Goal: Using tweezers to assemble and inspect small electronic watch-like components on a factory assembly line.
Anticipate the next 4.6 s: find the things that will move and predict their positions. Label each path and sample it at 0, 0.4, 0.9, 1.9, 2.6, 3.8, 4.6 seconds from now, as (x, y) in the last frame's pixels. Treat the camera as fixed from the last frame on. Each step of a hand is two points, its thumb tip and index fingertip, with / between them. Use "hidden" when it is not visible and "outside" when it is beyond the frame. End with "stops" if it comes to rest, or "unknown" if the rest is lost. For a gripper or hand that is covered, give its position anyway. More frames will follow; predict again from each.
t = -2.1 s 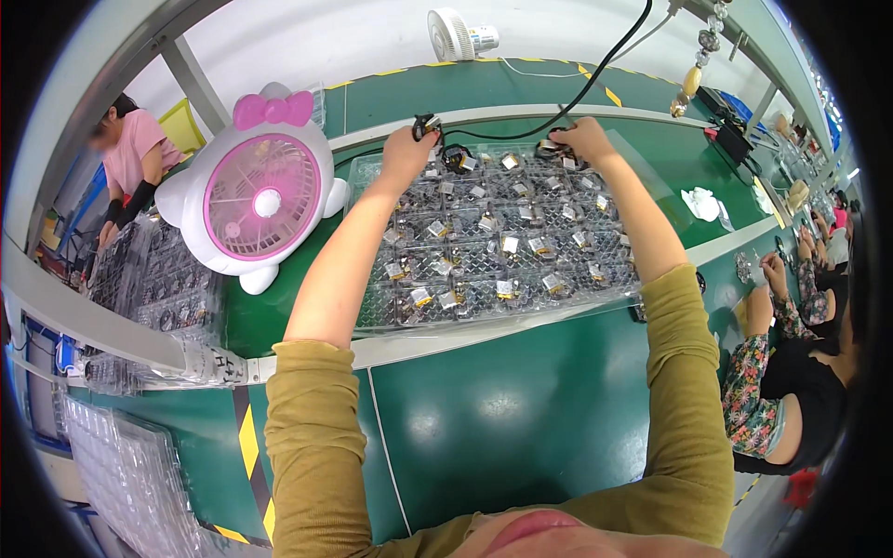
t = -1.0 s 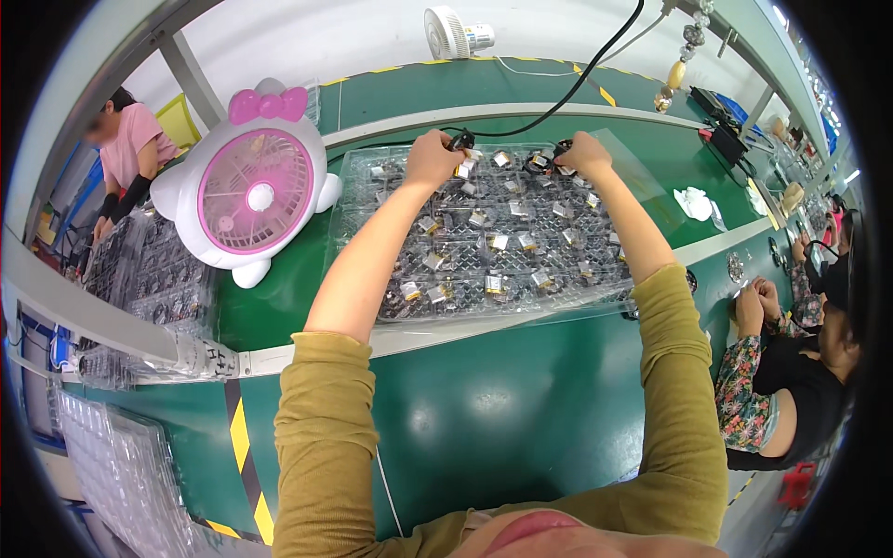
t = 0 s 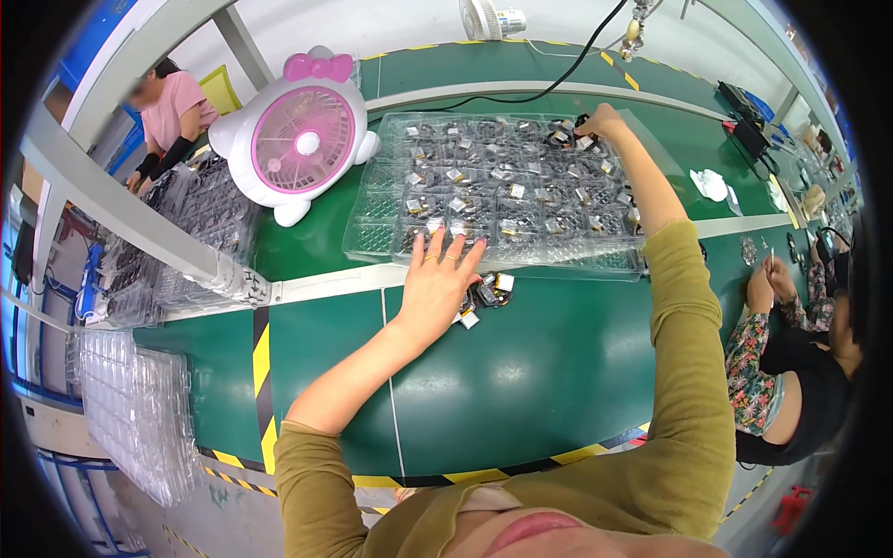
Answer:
clear plastic tray: (500, 190) (503, 191) (491, 184) (378, 390) (159, 490) (121, 399) (131, 427)
bunch of black watch modules: (582, 130) (561, 133) (599, 148) hidden (392, 531) hidden hidden
metal tweezers: hidden hidden hidden hidden hidden (120, 293) (120, 326)
left hand: (476, 276)/(481, 242) (477, 273)/(481, 248) (455, 240)/(462, 231) (176, 499)/(179, 501) (137, 535)/(119, 524) (110, 456)/(115, 447) (127, 485)/(134, 478)
right hand: (577, 131)/(593, 123) (548, 124)/(558, 135) (606, 139)/(618, 160) (661, 270)/(564, 284) (157, 456)/(159, 445) (113, 313)/(131, 307) (117, 350)/(141, 335)

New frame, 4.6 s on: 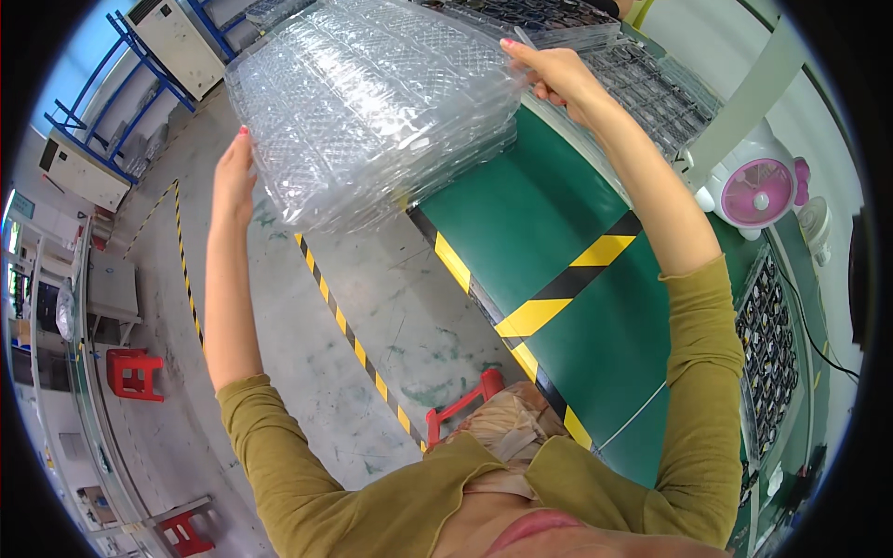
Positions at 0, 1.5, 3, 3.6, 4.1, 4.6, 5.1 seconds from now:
clear plastic tray: (370, 100) (374, 115) (387, 90) (382, 96) (393, 127) (393, 98) (396, 97)
metal tweezers: (526, 39) hidden (539, 94) (545, 99) (545, 126) (551, 105) (555, 109)
left hand: (244, 134)/(257, 136) (246, 145)/(275, 142) (279, 112)/(301, 115) (264, 117)/(291, 116) (271, 139)/(315, 148) (268, 121)/(299, 128) (342, 196)/(301, 149)
right hand: (504, 45)/(515, 70) (490, 47)/(504, 74) (515, 62)/(518, 82) (514, 61)/(514, 79) (521, 85)/(522, 105) (524, 68)/(525, 87) (530, 69)/(540, 96)

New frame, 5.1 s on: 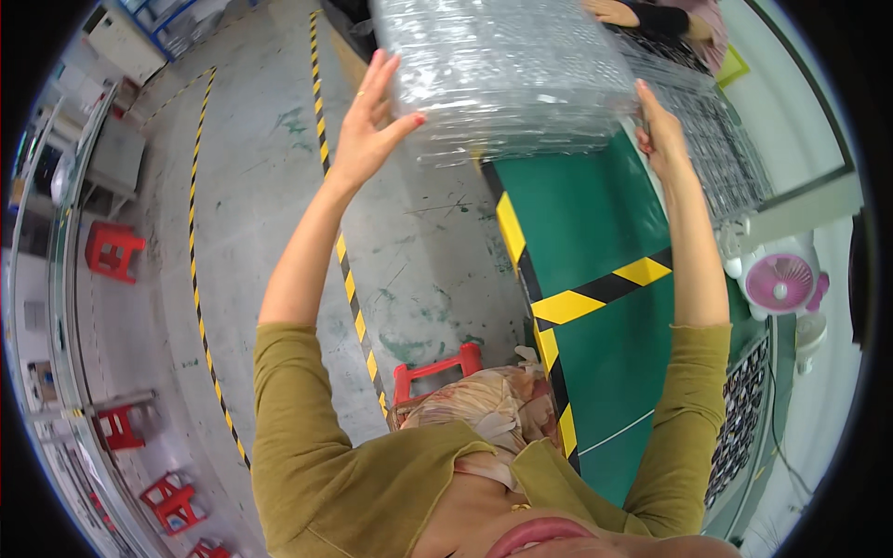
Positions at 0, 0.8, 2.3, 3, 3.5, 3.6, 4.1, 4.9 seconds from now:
clear plastic tray: (502, 49) (480, 18) stops
metal tweezers: (645, 126) (633, 363) hidden (665, 473) (656, 475) (659, 476) (663, 485) (662, 489)
round black watch module with battery: hidden hidden (677, 421) (665, 444) (665, 443) (666, 443) (665, 448) (667, 453)
left hand: (424, 120)/(398, 57) (491, 517)/outside (683, 419)/(687, 415) (670, 439)/(676, 436) (668, 438)/(672, 436) (668, 439)/(671, 438) (665, 443)/(670, 443) (667, 448)/(675, 449)
right hand: (638, 81)/(634, 108) (636, 363)/(640, 357) (675, 456)/(694, 450) (662, 456)/(671, 443) (657, 457)/(670, 446) (657, 458)/(670, 445) (658, 461)/(672, 449) (656, 467)/(671, 454)

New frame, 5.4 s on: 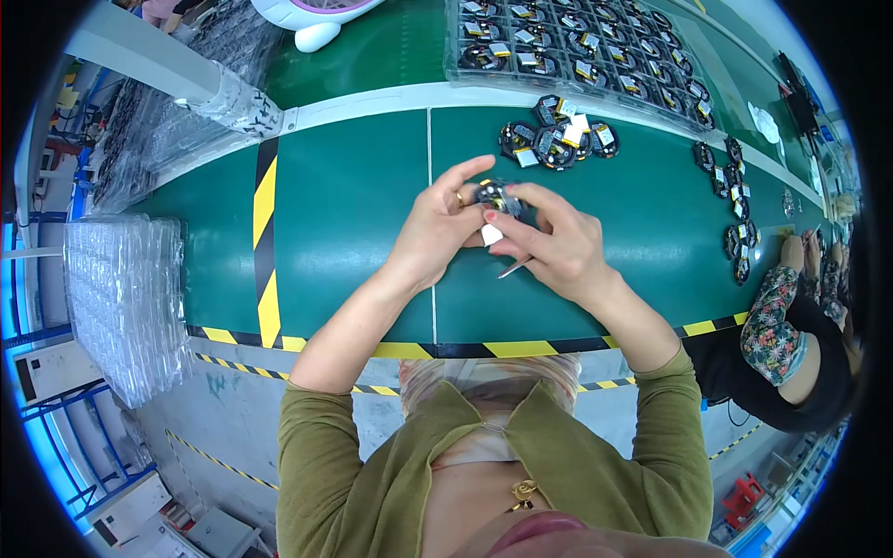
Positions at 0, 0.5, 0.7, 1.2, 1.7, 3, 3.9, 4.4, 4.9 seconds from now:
metal tweezers: (516, 266) (595, 208) (622, 187) (545, 199) (545, 200) (544, 197) (547, 194) (554, 193) (559, 196)
round black watch module with battery: (497, 202) (498, 208) (486, 202) (475, 194) (478, 198) (482, 194) stops
left hand: (484, 200)/(490, 163) (488, 195)/(506, 185) (479, 191)/(494, 176) (475, 189)/(490, 172) (478, 190)/(492, 175) (478, 186)/(489, 172) (483, 196)/(489, 170) (486, 198)/(489, 174) (467, 173)/(485, 173)
right hand: (501, 248)/(498, 219) (538, 200)/(538, 188) (597, 158)/(566, 156) (544, 191)/(526, 182) (545, 191)/(528, 182) (547, 192)/(529, 181) (552, 187)/(537, 177) (555, 185)/(539, 175) (559, 189)/(543, 174)

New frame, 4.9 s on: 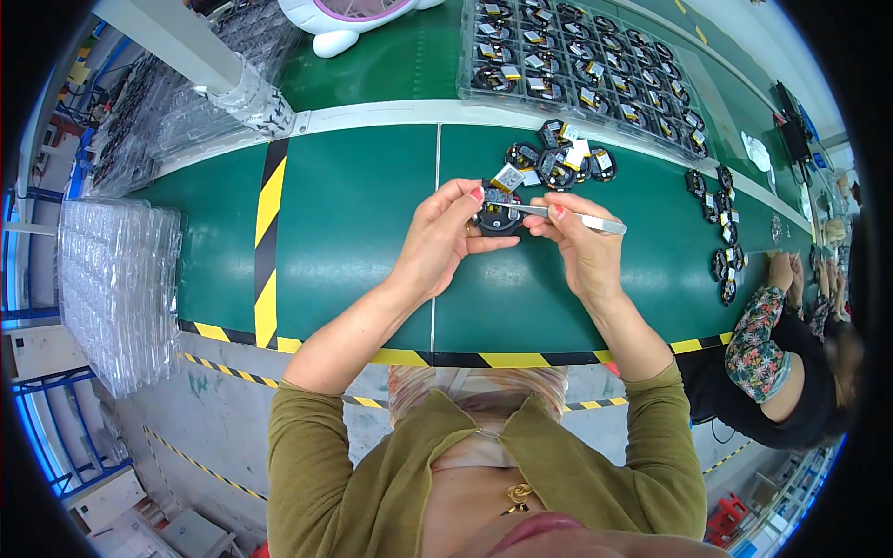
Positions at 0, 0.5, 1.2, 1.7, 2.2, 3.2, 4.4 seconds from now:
metal tweezers: (560, 215) (509, 268) (506, 267) (673, 182) (620, 171) (531, 277) (553, 217)
round black watch module with battery: (497, 209) (490, 209) (499, 215) (651, 203) (695, 220) stops
round black watch module with battery: (601, 163) (601, 163) (601, 163) (601, 163) (596, 176) (505, 225) (501, 222)
left hand: (475, 188)/(492, 190) (476, 187)/(489, 185) (473, 187)/(499, 197) (503, 208)/(518, 206) (501, 210)/(517, 204) (498, 222)/(523, 195) (494, 218)/(492, 212)
right hand: (561, 208)/(546, 194) (506, 262)/(492, 260) (498, 263)/(490, 273) (662, 187)/(665, 176) (602, 183)/(616, 175) (534, 242)/(521, 218) (517, 236)/(514, 208)

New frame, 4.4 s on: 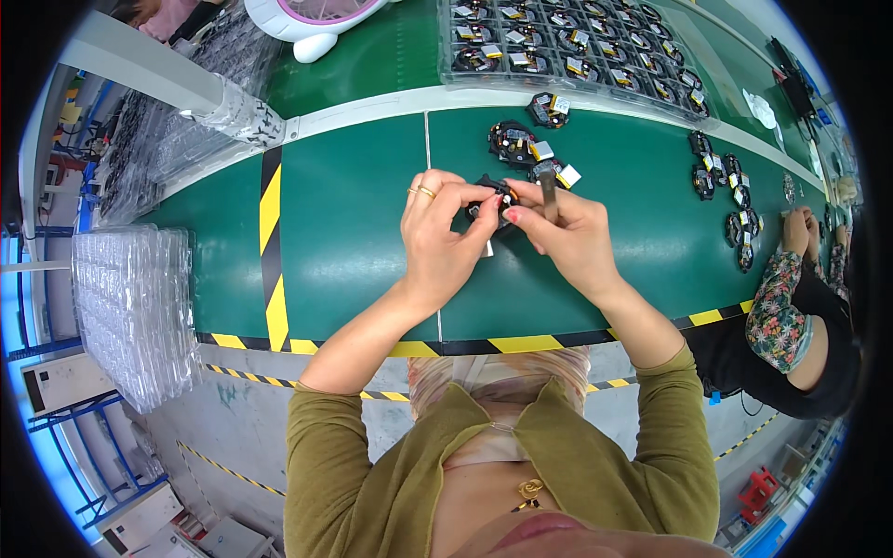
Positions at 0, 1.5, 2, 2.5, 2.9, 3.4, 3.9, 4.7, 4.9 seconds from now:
metal tweezers: (548, 193) (524, 235) (576, 192) (544, 193) (543, 193) (536, 209) (540, 191) (550, 191) (550, 189)
round black watch module with battery: (493, 204) (486, 201) (470, 184) (473, 189) (475, 189) (468, 186) (479, 186) stops
left hand: (487, 200)/(483, 194) (478, 189)/(490, 165) (460, 174)/(474, 162) (468, 182)/(484, 168) (470, 181)/(485, 168) (464, 180)/(477, 163) (473, 182)/(488, 163) (478, 187)/(484, 165) (478, 187)/(486, 163)
right hand: (513, 216)/(508, 188) (514, 216)/(511, 198) (604, 170)/(563, 164) (536, 188)/(520, 173) (538, 185)/(522, 174) (523, 205)/(512, 188) (540, 189)/(523, 175) (548, 182)/(533, 170) (549, 182)/(534, 171)

